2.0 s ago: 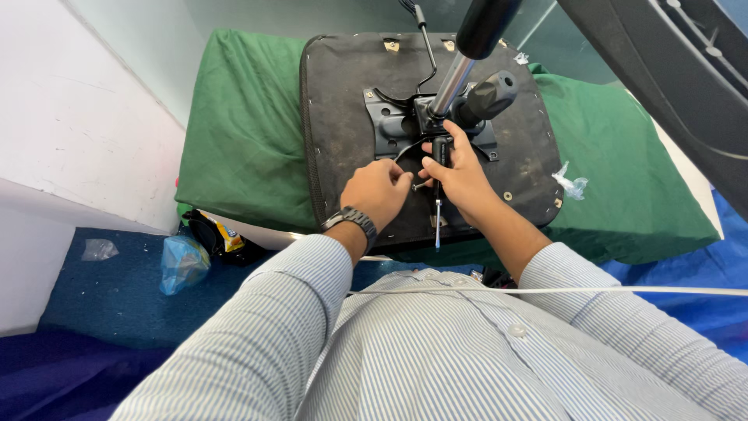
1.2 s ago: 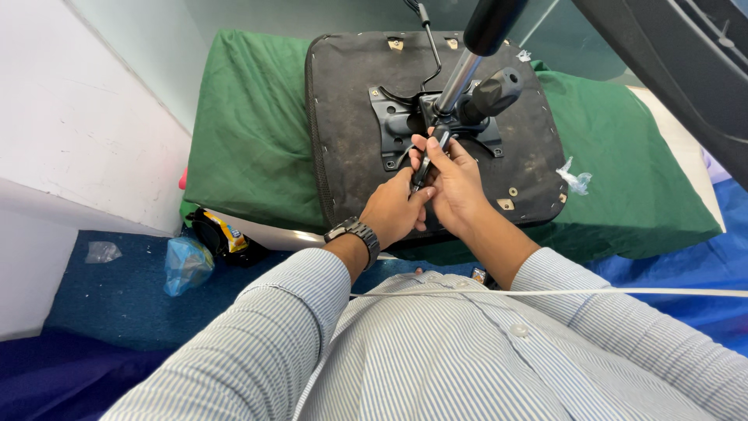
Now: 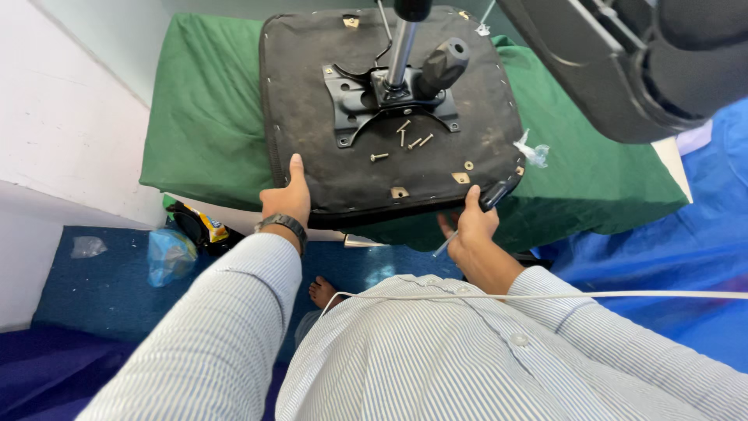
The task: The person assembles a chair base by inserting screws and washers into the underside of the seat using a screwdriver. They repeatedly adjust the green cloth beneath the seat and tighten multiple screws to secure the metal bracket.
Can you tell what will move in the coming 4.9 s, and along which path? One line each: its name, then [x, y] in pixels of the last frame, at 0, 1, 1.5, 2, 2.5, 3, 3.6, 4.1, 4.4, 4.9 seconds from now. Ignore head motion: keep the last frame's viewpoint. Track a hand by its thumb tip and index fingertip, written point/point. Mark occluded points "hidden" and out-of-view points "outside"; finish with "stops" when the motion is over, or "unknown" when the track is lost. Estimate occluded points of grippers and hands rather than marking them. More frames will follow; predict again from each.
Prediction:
black-handled screwdriver: [475, 216] [478, 198] [462, 185] [392, 162] [323, 164] [332, 126] stops
green cloth: [532, 129] [532, 129] [532, 129] [532, 129] [532, 129] [532, 129] [521, 134] [511, 125] [506, 118] [528, 107]
left hand: [300, 157]/[281, 195] [297, 163]/[289, 202] [299, 167]/[284, 199] [313, 173]/[281, 184] [316, 175]/[283, 182] [274, 168]/[274, 200] [267, 181]/[264, 194] [197, 162]/[187, 166] [196, 160]/[181, 164] [277, 149]/[252, 140]
right hand: [475, 188]/[472, 193] [472, 174]/[467, 175] [447, 164]/[458, 162] [385, 141]/[385, 147] [354, 180]/[332, 150] [395, 195]/[403, 212] [381, 201]/[378, 210] [382, 201]/[379, 206] [385, 200]/[382, 205] [386, 194]/[378, 205]

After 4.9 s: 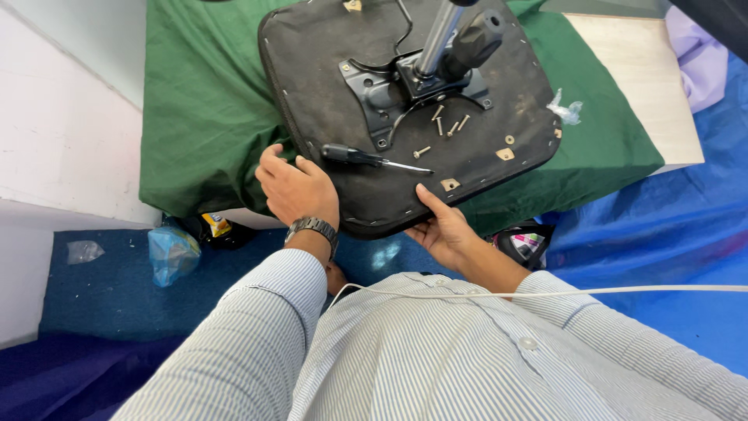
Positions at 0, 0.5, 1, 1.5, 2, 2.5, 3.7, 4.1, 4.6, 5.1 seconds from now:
black office chair seat with wheeled base: [410, 99] [415, 75] [394, 75] [370, 100] [357, 99] [355, 97] [370, 91] [378, 80] [375, 79] [368, 82]
green cloth: [563, 94] [563, 94] [563, 94] [563, 94] [563, 94] [535, 97] [528, 91] [515, 86] [498, 82] [506, 84]
left hand: [302, 155]/[274, 149] [346, 151]/[317, 133] [381, 132]/[360, 112] [498, 167]/[474, 165] [440, 156]/[434, 186] [428, 150]/[432, 175] [433, 144]/[429, 168] [434, 135]/[419, 158] [421, 138]/[410, 160] [420, 142]/[408, 167]
right hand: [421, 187]/[409, 199] [494, 138]/[480, 148] [495, 117]/[523, 115] [488, 110]/[502, 99] [491, 138]/[486, 109] [497, 146]/[496, 96] [508, 123]/[510, 78] [505, 59]/[506, 18] [499, 20]/outside [516, 18]/outside

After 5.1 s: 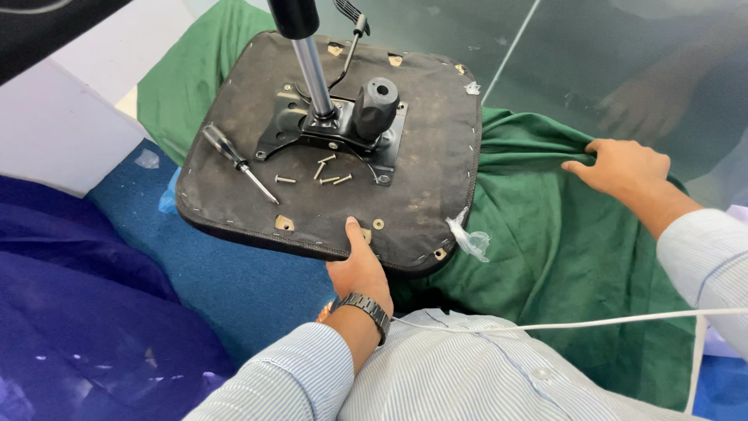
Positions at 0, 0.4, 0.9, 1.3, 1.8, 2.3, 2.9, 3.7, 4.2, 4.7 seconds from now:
black-handled screwdriver: [235, 158] [235, 158] [235, 158] [235, 158] [235, 158] [235, 158] [235, 158] [235, 158] [235, 158] [205, 105]
black office chair seat with wheeled base: [335, 145] [331, 143] [344, 147] [330, 143] [327, 139] [324, 138] [325, 132] [329, 137] [334, 141] [334, 141]
green cloth: [520, 225] [514, 225] [527, 219] [513, 220] [515, 209] stops
left hand: [350, 220]/[345, 239] [347, 220]/[345, 239] [343, 218]/[344, 236] [337, 219]/[339, 236] [334, 216]/[324, 230] [305, 219]/[298, 227] [302, 214]/[294, 231] [302, 206]/[239, 212] [261, 157]/[230, 134] [248, 140]/[222, 132]
right hand: [564, 166]/[591, 151] [477, 182]/[477, 140] [491, 137]/[510, 110] [490, 130]/[505, 103] [476, 131]/[461, 139] [454, 164]/[471, 154] [444, 171]/[477, 139] [442, 183]/[479, 150] [405, 193]/[403, 161] [405, 181]/[403, 165]

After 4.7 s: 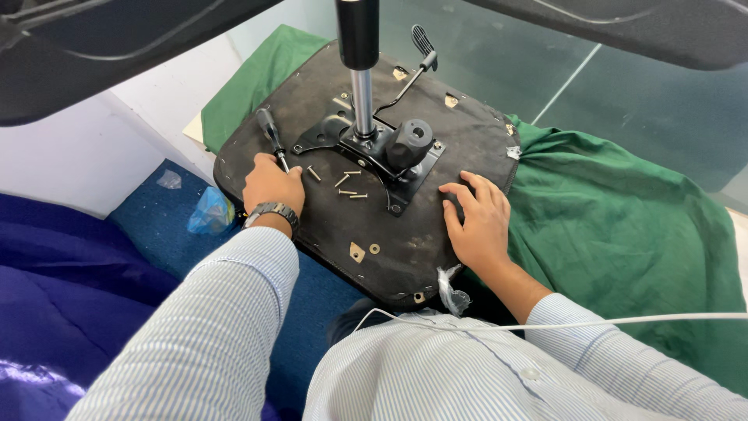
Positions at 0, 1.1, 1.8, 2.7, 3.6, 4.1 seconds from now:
black-handled screwdriver: [277, 146] [432, 223] [570, 188] [557, 150] [550, 154] [555, 157]
left hand: [296, 171]/[271, 164] [422, 215]/[414, 213] [445, 188]/[399, 160] [437, 157]/[401, 133] [460, 184]/[432, 157] [456, 170]/[429, 149]
right hand: [447, 206]/[444, 191] [433, 204]/[419, 187] [489, 163]/[497, 145] [487, 143]/[497, 115] [505, 125]/[508, 114] [518, 121]/[512, 122]

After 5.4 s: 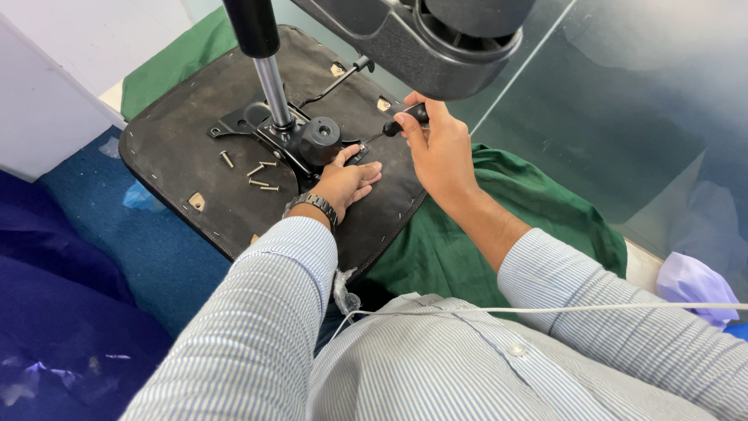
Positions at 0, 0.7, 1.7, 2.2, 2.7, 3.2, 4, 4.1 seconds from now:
black-handled screwdriver: [397, 125] [392, 126] [397, 125] [388, 124] [410, 125] [410, 138] [408, 165] [404, 166]
right hand: [399, 114]/[409, 101] [391, 115]/[401, 100] [405, 109]/[414, 95] [392, 116]/[389, 86] [418, 108]/[425, 88] [422, 134]/[426, 120] [421, 182]/[425, 172] [408, 186]/[411, 168]

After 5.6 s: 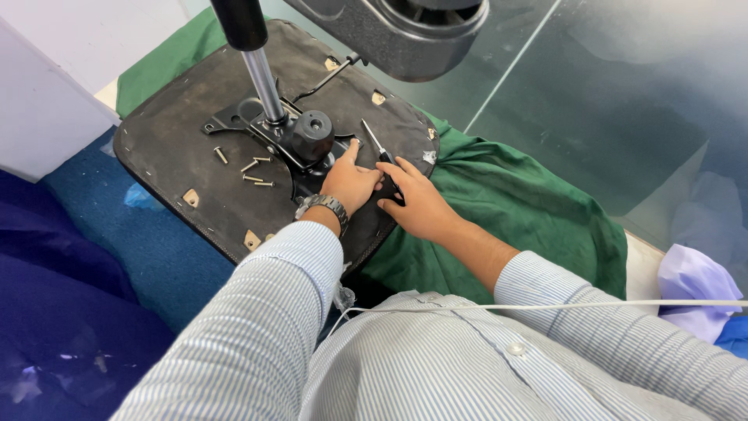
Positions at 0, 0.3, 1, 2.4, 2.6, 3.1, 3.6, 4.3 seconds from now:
left hand: [379, 174]/[348, 140] [378, 174]/[336, 140] [379, 177]/[341, 140] [379, 171]/[368, 150] [380, 178]/[350, 145] [379, 180]/[349, 139] [380, 180]/[343, 145] [377, 177]/[341, 140]

